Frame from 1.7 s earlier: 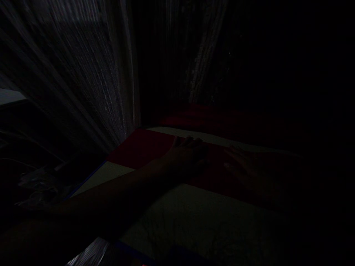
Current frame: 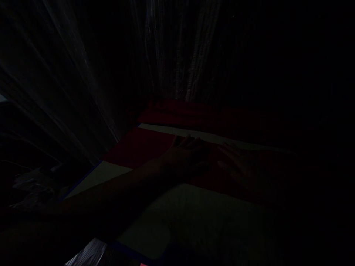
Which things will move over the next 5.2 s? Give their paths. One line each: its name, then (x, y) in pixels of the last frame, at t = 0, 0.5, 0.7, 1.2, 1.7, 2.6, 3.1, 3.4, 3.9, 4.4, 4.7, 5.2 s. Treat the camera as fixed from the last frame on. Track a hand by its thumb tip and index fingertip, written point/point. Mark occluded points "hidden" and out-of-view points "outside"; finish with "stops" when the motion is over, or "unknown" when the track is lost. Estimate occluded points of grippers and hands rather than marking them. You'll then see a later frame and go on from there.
left hand: (210, 163)/(208, 148) (209, 162)/(207, 147) (211, 165)/(208, 149) (210, 163)/(207, 148) (211, 163)/(209, 148) (209, 160)/(204, 143) (211, 171)/(211, 149) (214, 178)/(212, 149) (211, 172)/(212, 149) (209, 168)/(208, 150) stops
right hand: (220, 163)/(217, 149) (220, 165)/(218, 149) (220, 165)/(217, 150) (222, 162)/(220, 149) (220, 165)/(217, 149) (220, 162)/(219, 148) (216, 171)/(215, 150) (215, 176)/(213, 151) (216, 173)/(213, 153) (217, 173)/(214, 154) (218, 170)/(216, 151) (215, 169)/(215, 146)

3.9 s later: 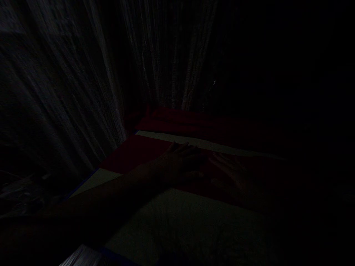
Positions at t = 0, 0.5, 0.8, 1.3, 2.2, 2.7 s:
left hand: (205, 178)/(206, 155) (204, 174)/(203, 157) (204, 175)/(203, 157) (204, 173)/(202, 153) (203, 171)/(200, 149) (204, 168)/(201, 148)
right hand: (210, 180)/(208, 159) (211, 179)/(209, 160) (212, 177)/(211, 157) (210, 175)/(210, 153) (205, 169)/(206, 151) (206, 171)/(205, 153)

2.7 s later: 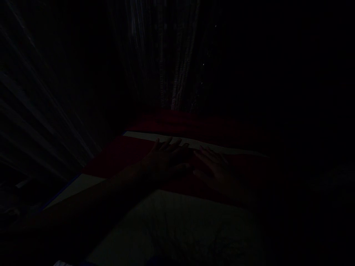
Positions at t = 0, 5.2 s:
left hand: (192, 168)/(190, 148) (227, 222)/(246, 172)

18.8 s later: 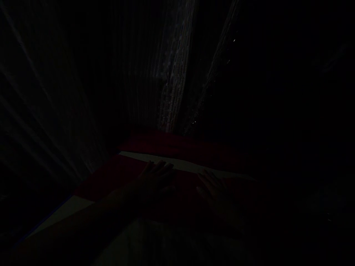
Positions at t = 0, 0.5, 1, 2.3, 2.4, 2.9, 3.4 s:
left hand: (176, 190)/(177, 172) (179, 204)/(183, 177) (181, 203)/(185, 178) (181, 195)/(182, 175) (182, 192)/(183, 173) (183, 194)/(183, 174) (182, 190)/(182, 171)

